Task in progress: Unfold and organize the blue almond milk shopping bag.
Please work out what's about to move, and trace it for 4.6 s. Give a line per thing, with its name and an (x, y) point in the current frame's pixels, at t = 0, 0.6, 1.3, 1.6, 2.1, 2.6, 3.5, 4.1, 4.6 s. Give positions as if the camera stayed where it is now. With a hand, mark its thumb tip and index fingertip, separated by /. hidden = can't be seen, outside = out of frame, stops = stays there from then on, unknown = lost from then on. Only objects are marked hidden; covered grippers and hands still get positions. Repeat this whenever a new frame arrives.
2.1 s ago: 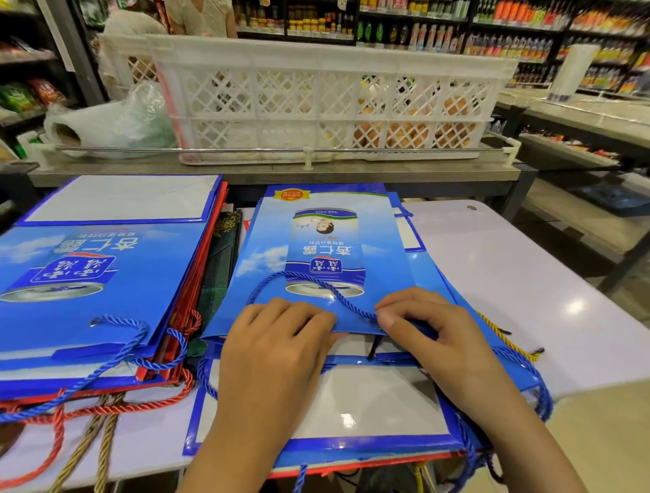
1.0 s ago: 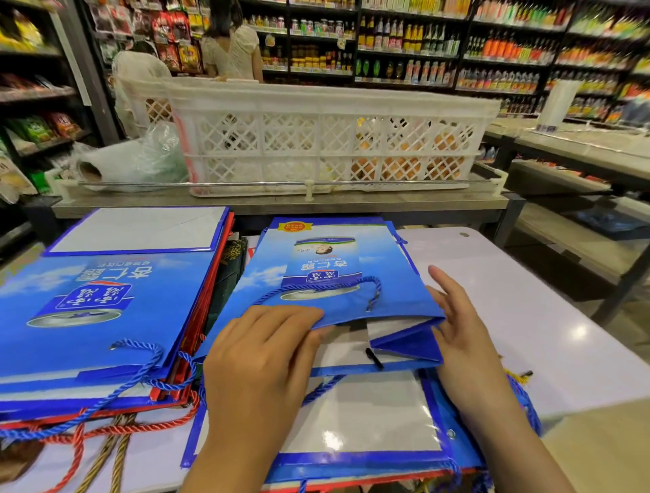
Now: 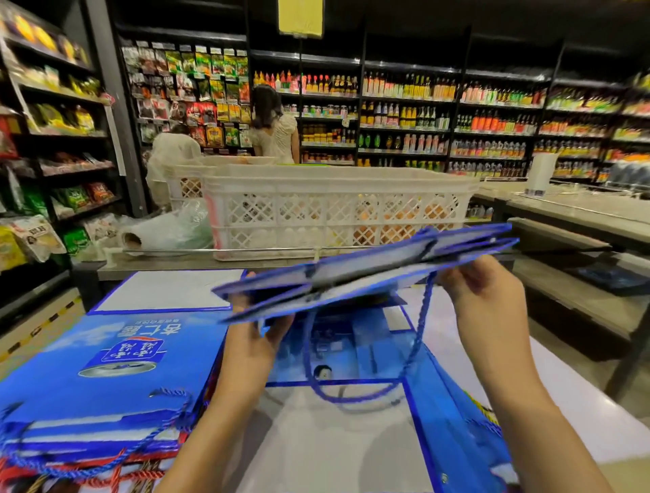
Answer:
blue almond milk paper bag: (355, 280) (327, 238) (253, 267) (149, 312) (117, 347) (122, 352) (132, 347) (139, 344) (133, 355)
blue almond milk paper bag: (340, 381) (340, 381) (340, 381) (340, 381) (340, 381) (340, 381) (340, 381) (340, 381) (326, 383)
left hand: (293, 298)/(271, 287) (268, 265)/(246, 262) (201, 258)/(181, 209) (115, 291)/(95, 267) (89, 336)/(79, 323) (98, 350)/(86, 352) (135, 353)/(124, 325) (146, 335)/(140, 318) outside/(339, 385)
right hand: (433, 262)/(429, 262) (397, 301)/(393, 277) (338, 281)/(344, 266) (226, 314)/(242, 289) (186, 342)/(210, 343) (200, 344)/(212, 330) (164, 356)/(199, 324) (224, 339)/(229, 322) (374, 394)/(376, 358)

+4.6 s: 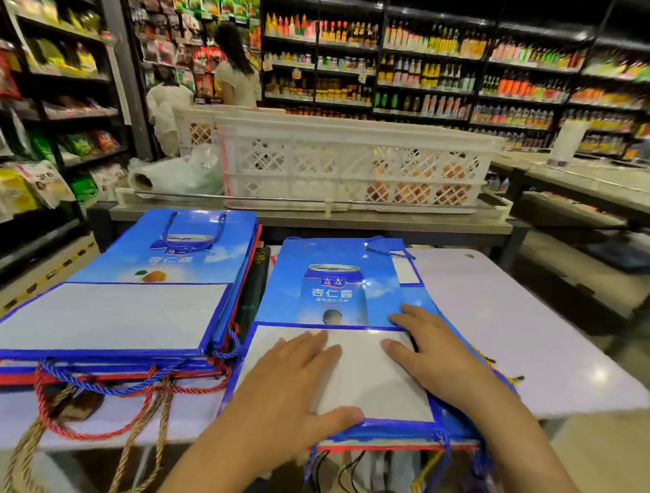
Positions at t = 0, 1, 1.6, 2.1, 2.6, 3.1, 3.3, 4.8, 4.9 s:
blue almond milk paper bag: (335, 323) (349, 302) (339, 279) (250, 282) (242, 287) (253, 294) (247, 295) (373, 310) (367, 306)
left hand: (364, 412)/(349, 324) (353, 389)/(355, 323) (253, 284)/(271, 267) unknown
right hand: (381, 336)/(385, 306) (412, 279)/(405, 276) (400, 283)/(405, 261) (410, 312)/(405, 285) (398, 238)/(392, 234) (382, 268)/(362, 246) (382, 270)/(367, 268) (443, 312)/(443, 326) (439, 323)/(437, 333)

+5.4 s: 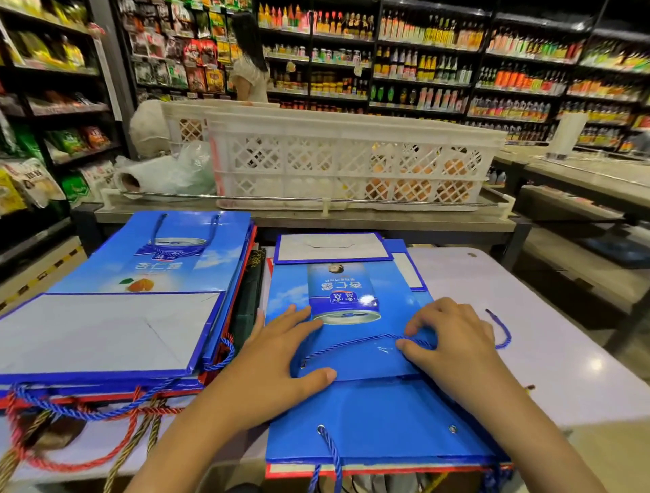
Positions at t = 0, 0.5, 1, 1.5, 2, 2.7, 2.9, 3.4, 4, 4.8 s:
blue almond milk paper bag: (343, 305) (343, 299) (345, 302) (346, 302) (344, 299) (333, 300) (334, 302) (333, 300) (328, 299) (324, 301)
left hand: (341, 376)/(330, 306) (380, 329)/(386, 322) (307, 286)/(310, 277) (340, 277)/(334, 301) (388, 318)/(381, 314) (374, 366)/(373, 354) (373, 366)/(372, 354) (373, 363)/(371, 354) (360, 333)/(343, 338) (377, 350)/(347, 362)
right hand: (395, 332)/(401, 330) (392, 326)/(393, 336) (399, 322)/(397, 342) (412, 320)/(390, 334) (412, 324)/(419, 321) (389, 329)/(387, 326) (388, 334)/(388, 334) (384, 340)/(382, 341) (391, 348)/(375, 335) (377, 343)/(363, 345)

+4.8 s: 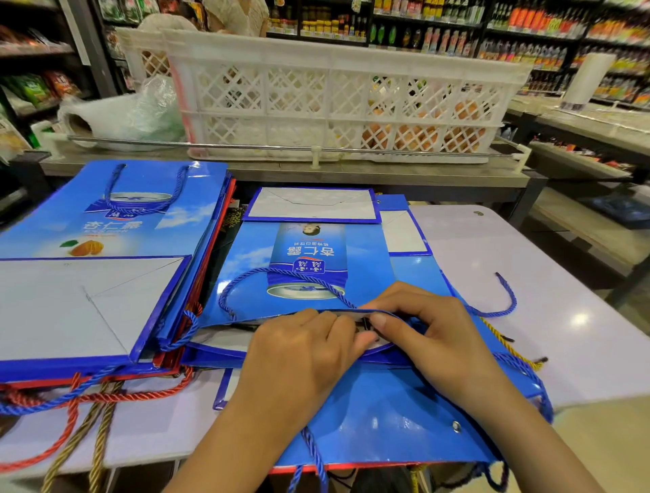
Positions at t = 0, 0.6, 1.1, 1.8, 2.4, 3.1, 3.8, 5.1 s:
blue almond milk paper bag: (309, 266) (313, 265) (316, 263) (316, 263) (317, 264) (331, 257) (317, 264) (318, 205)
left hand: (371, 324)/(336, 337) (354, 329)/(338, 350) (340, 310)/(326, 307) (341, 319)/(324, 324) (339, 321)/(327, 322) (356, 279)/(348, 309) (381, 169)/(348, 199) (209, 162)/(228, 146)
right hand: (372, 316)/(354, 318) (382, 308)/(357, 307) (392, 317)/(366, 304) (375, 317)/(377, 329) (403, 287)/(393, 303) (410, 288)/(380, 266) (372, 286)/(345, 209) (410, 275)/(398, 254)

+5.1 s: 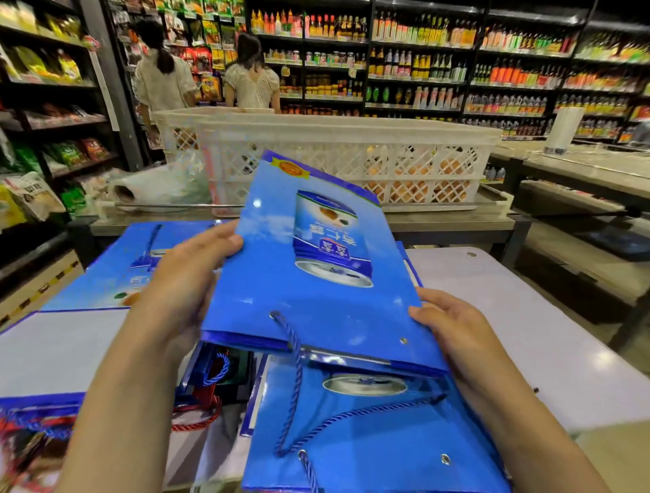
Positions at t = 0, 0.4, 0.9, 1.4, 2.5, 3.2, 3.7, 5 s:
blue almond milk paper bag: (327, 259) (363, 299) (353, 301) (347, 303) (350, 301) (357, 305) (353, 304) (351, 309)
left hand: (244, 232)/(257, 218) (300, 302)/(314, 304) (279, 331)/(316, 312) (299, 379)/(328, 372) (344, 267)/(347, 286) (383, 262)/(387, 267) (414, 360)/(411, 340) (392, 377)/(385, 361)
right hand: (407, 315)/(395, 297) (440, 332)/(429, 319) (423, 327)/(427, 314) (376, 417)/(373, 410) (389, 351)/(377, 345) (401, 326)/(387, 319) (417, 329)/(411, 322) (407, 348)/(408, 337)

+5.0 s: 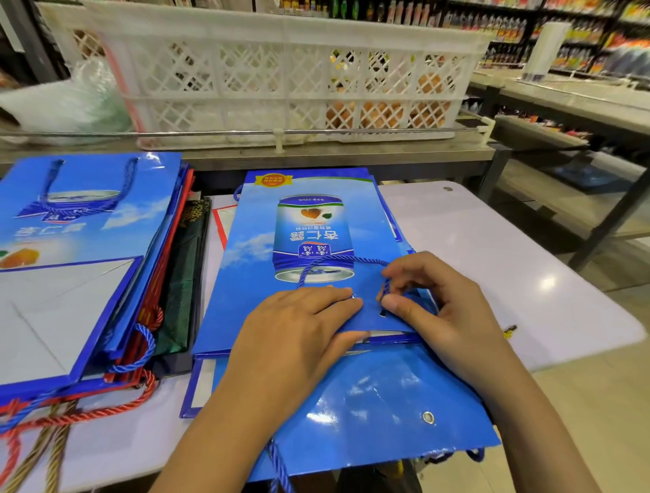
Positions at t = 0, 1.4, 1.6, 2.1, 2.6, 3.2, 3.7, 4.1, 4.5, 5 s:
blue almond milk paper bag: (313, 254) (303, 253) (296, 255) (296, 253) (295, 254) (301, 248) (300, 250) (301, 251) (304, 253) (309, 252)
left hand: (363, 330)/(355, 311) (351, 311)/(353, 312) (362, 310)/(348, 312) (354, 304)/(341, 324) (344, 303)/(337, 326) (371, 320)/(356, 319) (311, 300)/(318, 303) (321, 301)/(318, 306) (329, 302)/(320, 306) (327, 305)/(323, 304)
right hand: (380, 296)/(382, 284) (381, 289)/(368, 298) (367, 293)/(365, 314) (372, 296)/(364, 314) (371, 299)/(347, 301) (390, 293)/(362, 286) (401, 297)/(376, 296) (366, 306)/(370, 320) (413, 272)/(402, 293) (425, 270)/(405, 287)

